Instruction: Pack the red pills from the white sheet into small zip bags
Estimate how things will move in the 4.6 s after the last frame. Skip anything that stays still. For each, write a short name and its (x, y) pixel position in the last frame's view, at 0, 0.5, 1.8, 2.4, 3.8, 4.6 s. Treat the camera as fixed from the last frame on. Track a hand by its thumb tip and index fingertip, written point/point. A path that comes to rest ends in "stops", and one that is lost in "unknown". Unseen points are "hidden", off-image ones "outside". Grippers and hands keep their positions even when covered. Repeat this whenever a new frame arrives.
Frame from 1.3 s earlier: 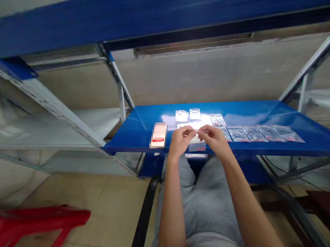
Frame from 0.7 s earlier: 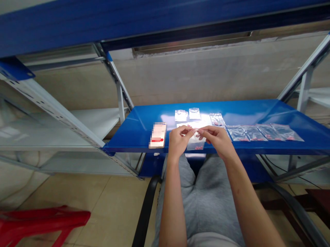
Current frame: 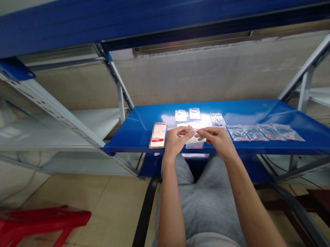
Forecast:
small clear zip bag: (195, 139) (196, 132) (236, 117) (231, 119) stops
small clear zip bag: (195, 114) (195, 114) (195, 114) (195, 113) (193, 132) (188, 135)
left hand: (195, 132)/(195, 129) (192, 124)/(191, 122) (225, 119)/(229, 117) (192, 115)/(194, 113) (190, 131)/(185, 127) (193, 138)/(193, 125)
right hand: (197, 131)/(195, 133) (199, 132)/(198, 132) (236, 116)/(235, 114) (197, 114)/(196, 107) (200, 125)/(201, 128) (189, 132)/(192, 137)

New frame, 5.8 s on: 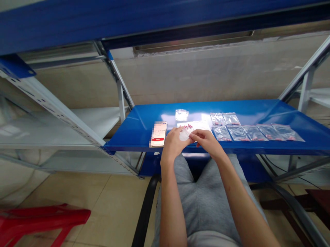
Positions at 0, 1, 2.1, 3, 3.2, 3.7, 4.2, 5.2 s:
right hand: (189, 135)/(190, 140) (198, 128)/(196, 128) (189, 129)/(190, 131) (191, 126)/(191, 128) (187, 130)/(187, 133) (195, 125)/(192, 125) (192, 127)/(190, 128) (192, 125)/(191, 125)

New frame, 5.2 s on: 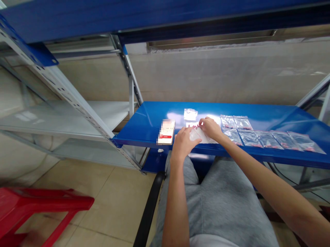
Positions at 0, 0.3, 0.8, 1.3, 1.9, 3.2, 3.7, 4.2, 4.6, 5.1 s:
small clear zip bag: (195, 135) (195, 135) (196, 135) (196, 135) (196, 135) (201, 132) (215, 138) (213, 138) (211, 133) (217, 132)
left hand: (200, 140)/(194, 129) (201, 139)/(195, 128) (200, 140)/(196, 129) (200, 139)/(196, 129) (200, 139)/(196, 128) (208, 137)/(203, 125) (219, 132)/(210, 131) (209, 125)/(207, 129) (196, 129)/(199, 128) (196, 137)/(196, 135)
right hand: (201, 125)/(199, 125) (198, 127)/(198, 129) (202, 126)/(198, 125) (200, 124)/(198, 125) (203, 123)/(199, 124) (207, 134)/(207, 139) (223, 130)/(220, 134) (222, 130)/(219, 125) (219, 126)/(219, 127) (223, 124)/(224, 125)

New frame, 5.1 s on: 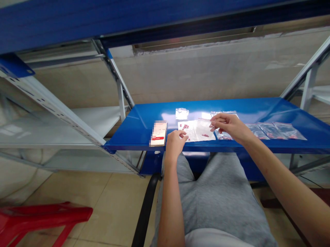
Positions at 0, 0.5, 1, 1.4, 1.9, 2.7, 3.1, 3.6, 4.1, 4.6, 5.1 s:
small clear zip bag: (205, 130) (204, 131) (204, 130) (203, 130) (204, 130) (203, 133) (200, 132) (202, 135) (203, 136) (205, 136) (205, 137)
left hand: (187, 137)/(187, 135) (189, 138)/(190, 139) (187, 128)/(188, 129) (186, 129)/(188, 128) (184, 127)/(187, 127) (197, 124)/(197, 127) (194, 126)/(194, 128) (197, 127)/(196, 129) (201, 128)/(200, 129) (204, 128)/(204, 131) (205, 128)/(205, 131)
right hand: (209, 122)/(211, 123) (208, 123)/(210, 124) (209, 122)/(211, 124) (208, 123)/(210, 124) (208, 123)/(210, 124) (208, 125)/(208, 125) (207, 127)/(209, 129) (206, 127)/(207, 131) (206, 128)/(208, 131) (204, 131)/(207, 134) (203, 130)/(207, 134)

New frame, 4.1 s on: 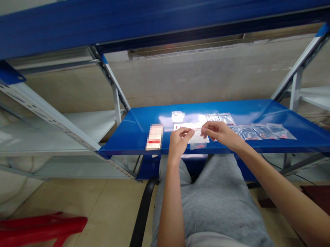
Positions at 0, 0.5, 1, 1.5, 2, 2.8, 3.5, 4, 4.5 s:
small clear zip bag: (197, 139) (199, 139) (200, 140) (201, 140) (219, 131) (242, 113) (240, 118) stops
left hand: (195, 131)/(195, 132) (198, 131)/(199, 134) (199, 131)/(200, 134) (199, 132)/(199, 132) (211, 135)/(211, 130) (238, 117)/(234, 109) (207, 111)/(208, 108) (175, 119)/(173, 117) (172, 111)/(173, 111)
right hand: (200, 131)/(202, 134) (199, 134)/(201, 137) (198, 133)/(202, 137) (200, 132)/(204, 137) (222, 121)/(223, 127) (245, 114)/(244, 112) (222, 112)/(221, 108) (183, 121)/(181, 117) (188, 115)/(187, 111)

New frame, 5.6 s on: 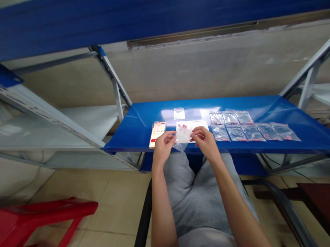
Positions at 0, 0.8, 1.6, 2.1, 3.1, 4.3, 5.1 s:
left hand: (177, 137)/(178, 132) (193, 142)/(188, 124) (185, 140)/(180, 129) stops
right hand: (190, 134)/(193, 133) (191, 138)/(194, 137) (191, 135)/(189, 133) (186, 131)/(184, 131) (183, 128)/(181, 128) (190, 126)/(186, 126) (184, 131)/(182, 133)

